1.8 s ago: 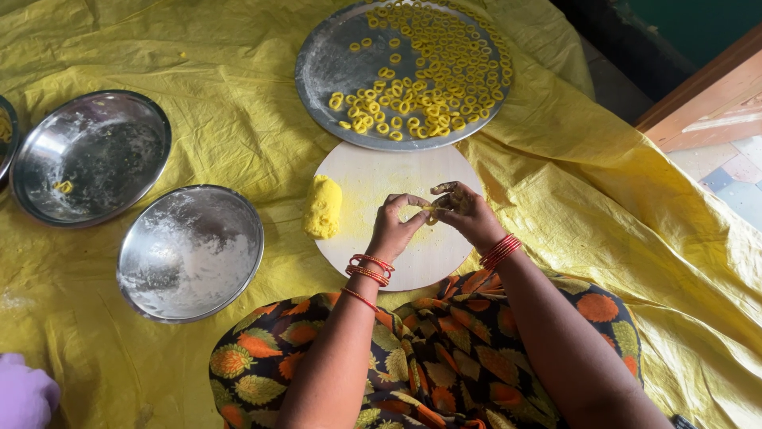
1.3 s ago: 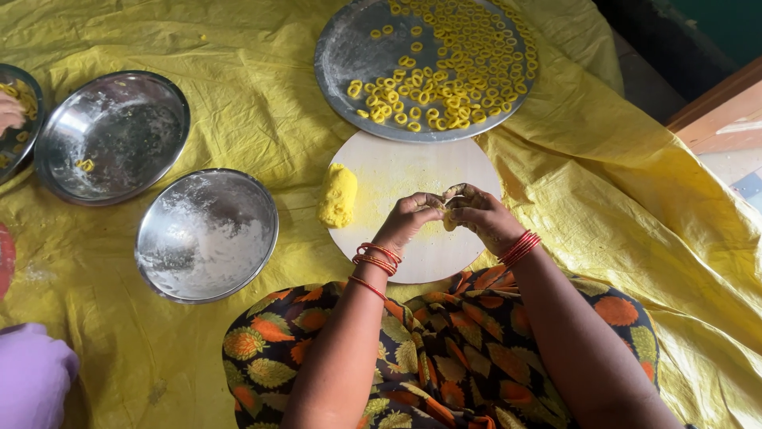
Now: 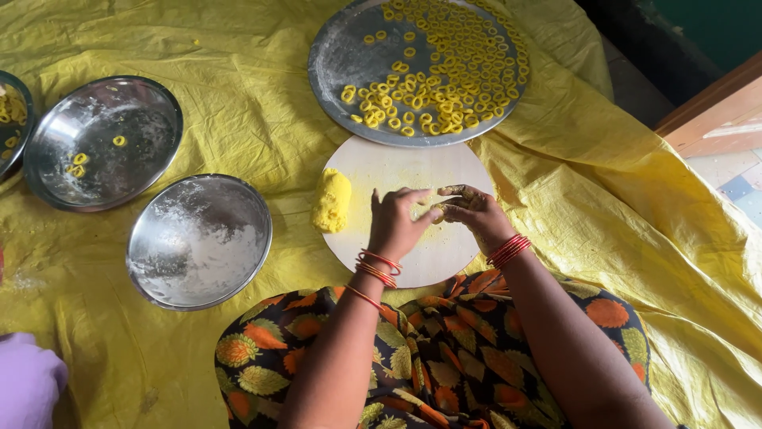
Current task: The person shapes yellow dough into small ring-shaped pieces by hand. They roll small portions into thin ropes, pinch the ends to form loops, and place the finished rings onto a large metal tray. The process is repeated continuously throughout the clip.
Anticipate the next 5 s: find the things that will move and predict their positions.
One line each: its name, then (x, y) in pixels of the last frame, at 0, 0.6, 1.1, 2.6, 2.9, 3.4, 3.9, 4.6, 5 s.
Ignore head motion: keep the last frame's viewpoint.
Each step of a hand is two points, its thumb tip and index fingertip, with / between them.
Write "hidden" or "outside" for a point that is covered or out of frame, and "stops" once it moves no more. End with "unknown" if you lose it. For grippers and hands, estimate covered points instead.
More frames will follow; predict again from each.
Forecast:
left hand: (433, 212)/(426, 197) (431, 211)/(427, 208) (424, 205)/(425, 208) (431, 212)/(430, 203) (420, 204)/(421, 195) (423, 207)/(422, 200) (421, 208)/(419, 195) (353, 170)/(359, 165) (339, 161)/(347, 159)
right hand: (447, 209)/(443, 194) (445, 209)/(437, 194) (444, 211)/(440, 204) (439, 216)/(437, 206) (446, 208)/(440, 194) (442, 211)/(437, 202) (440, 213)/(438, 205) (446, 206)/(438, 205) (449, 129)/(444, 131)

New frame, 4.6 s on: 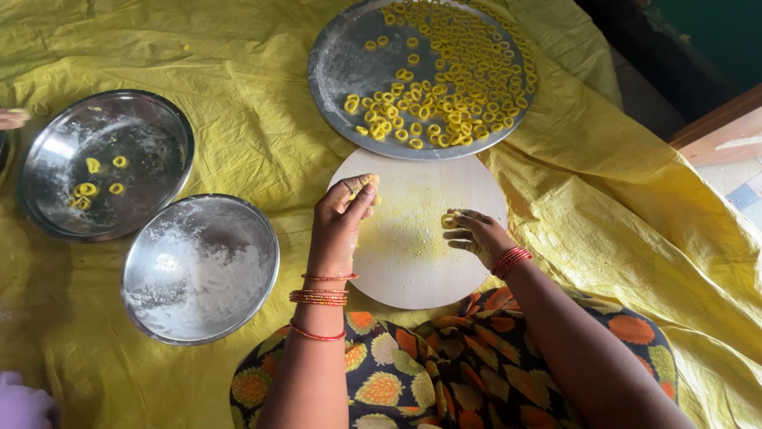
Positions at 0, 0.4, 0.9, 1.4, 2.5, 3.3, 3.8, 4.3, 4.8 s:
large yellow dough lump: (337, 214) (337, 214) (337, 214) (337, 214) (340, 213) (428, 238) (431, 238) (403, 222) (348, 210)
left hand: (371, 189)/(375, 181) (355, 178)/(362, 175) (368, 182)/(373, 177) (389, 199)/(389, 193) (355, 233)/(309, 209) (427, 268)/(405, 223) (435, 268)/(411, 230) (415, 244)/(387, 217) (388, 223)/(333, 193)
right hand: (458, 216)/(448, 214) (458, 136)/(452, 137) (464, 186)/(458, 182) (465, 241)/(463, 226) (467, 235)/(465, 218) (450, 230)/(452, 225) (448, 236)/(448, 234) (468, 215)/(468, 211) (464, 213)/(453, 205)

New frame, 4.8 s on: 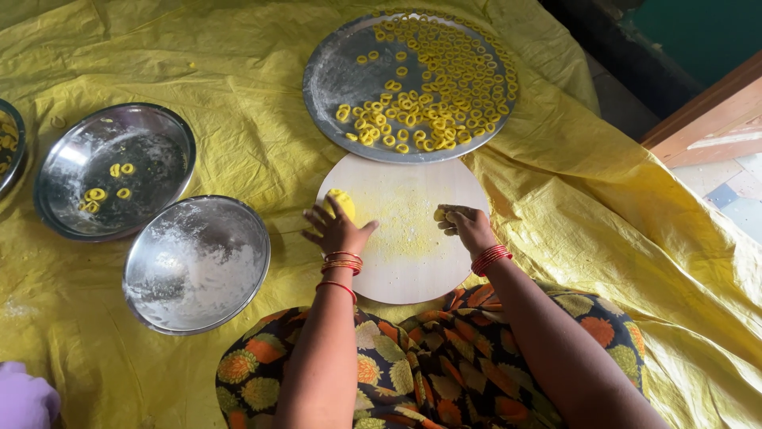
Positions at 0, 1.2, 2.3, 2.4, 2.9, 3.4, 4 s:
thin yellow dough piece: (441, 214) hidden (393, 237) (392, 236) (388, 235) (383, 234) (382, 230)
left hand: (379, 223)/(327, 194) (361, 199)/(364, 179) (333, 200)/(391, 175) (330, 200)/(389, 173) (372, 208)/(413, 182) (336, 198)/(372, 172) (322, 206)/(375, 178)
right hand: (449, 212)/(440, 206) (414, 277)/(405, 236) (444, 250)/(427, 209) (442, 254)/(431, 206) (425, 257)/(432, 205) (402, 292)/(395, 234) (423, 270)/(398, 229)

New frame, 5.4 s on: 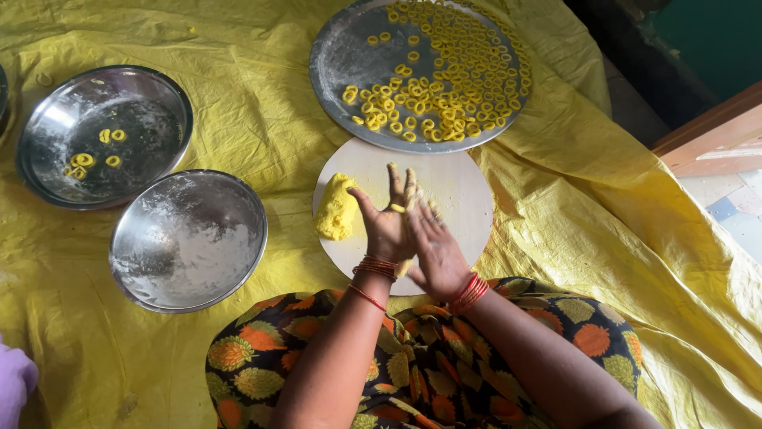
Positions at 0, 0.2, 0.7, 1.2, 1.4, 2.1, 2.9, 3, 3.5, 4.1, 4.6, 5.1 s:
thin yellow dough piece: (399, 209) (384, 223) (401, 214) (397, 213) (384, 224) (385, 224) (386, 225) (402, 219) (389, 221) (410, 218) (444, 207) (445, 206)
left hand: (344, 192)/(393, 162) (324, 193)/(370, 156) (344, 194)/(395, 164) (343, 194)/(394, 164) (334, 193)/(382, 159) (344, 192)/(394, 158) (338, 193)/(387, 156) (348, 192)/(399, 160) (340, 193)/(394, 158) (359, 182)/(412, 169) (430, 216)/(438, 199) (428, 203)/(430, 197)
right hand: (400, 267)/(412, 206) (426, 276)/(427, 213) (407, 260)/(422, 200) (405, 270)/(412, 206) (412, 282)/(412, 217) (406, 294)/(405, 232) (408, 288)/(416, 224) (408, 275)/(416, 214) (404, 285)/(408, 218) (433, 226)/(435, 212) (473, 200)/(470, 189) (470, 200)/(467, 190)

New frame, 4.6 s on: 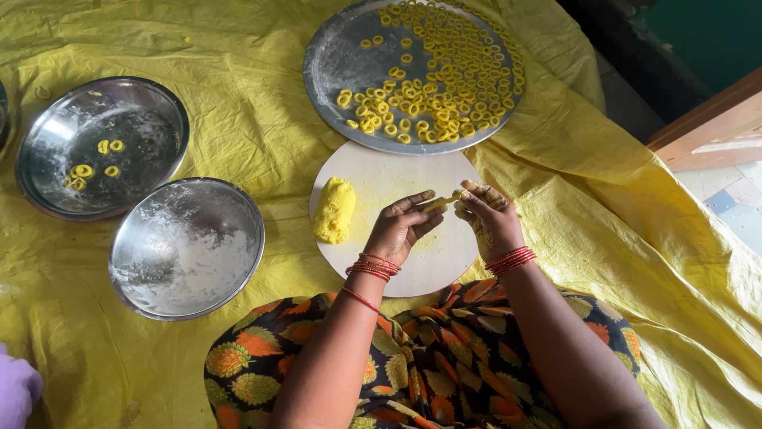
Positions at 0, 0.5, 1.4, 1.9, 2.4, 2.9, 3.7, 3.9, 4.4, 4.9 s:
thin yellow dough piece: (439, 204) (440, 203) (437, 213) (433, 212) (434, 216) (434, 216) (432, 216) (432, 217) (442, 216) hidden
left hand: (425, 213)/(433, 196) (423, 200)/(425, 194) (431, 212)/(434, 215) (425, 207)/(429, 209) (430, 216)/(431, 215) (426, 212)/(429, 215) (428, 213)/(426, 207) (428, 216)/(426, 206) (412, 188)/(396, 172) (380, 194)/(352, 176)
right hand: (468, 196)/(465, 185) (464, 196)/(462, 186) (443, 216)/(444, 203) (444, 215)/(442, 198) (439, 218)/(440, 205) (443, 215)/(441, 206) (442, 216)/(439, 206) (437, 223)/(437, 211) (437, 216)/(438, 210) (455, 161)/(454, 153)

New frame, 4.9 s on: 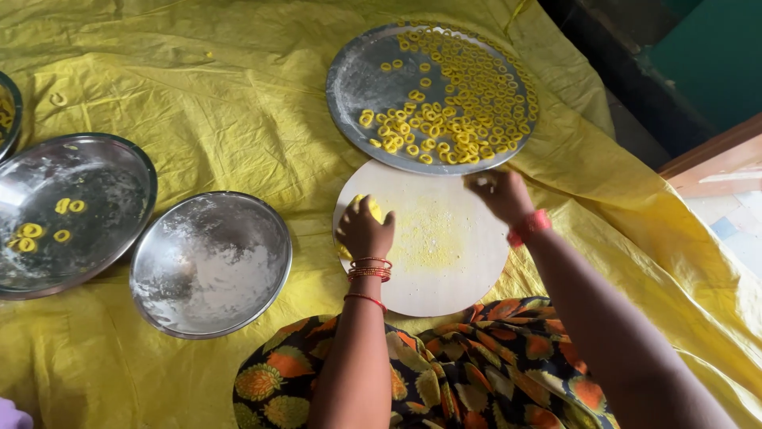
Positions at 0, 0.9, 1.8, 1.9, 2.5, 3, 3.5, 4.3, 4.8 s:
large yellow dough lump: (361, 223) (434, 239) (364, 227) (360, 228) (359, 235) stops
small yellow dough ball: hidden hidden (466, 215) (460, 214) (452, 224) (446, 229) (458, 221) (456, 230) (449, 223)
small yellow dough bit: hidden hidden hidden hidden hidden hidden (403, 211) (400, 238) hidden
left hand: (393, 216)/(365, 198) (427, 263)/(411, 227) (376, 241)/(335, 214) (379, 241)/(329, 215) (454, 232)/(451, 211) (444, 231)/(446, 223) (409, 218)/(404, 205) (411, 239)/(402, 230) (429, 225)/(416, 211)
right hand: (469, 186)/(468, 178) (443, 242)/(447, 228) (480, 218)/(469, 213) (481, 218)/(466, 212) (467, 224)/(454, 226) (459, 230)/(451, 228) (467, 224)/(460, 219) (466, 230)/(460, 222) (461, 229)/(453, 220)

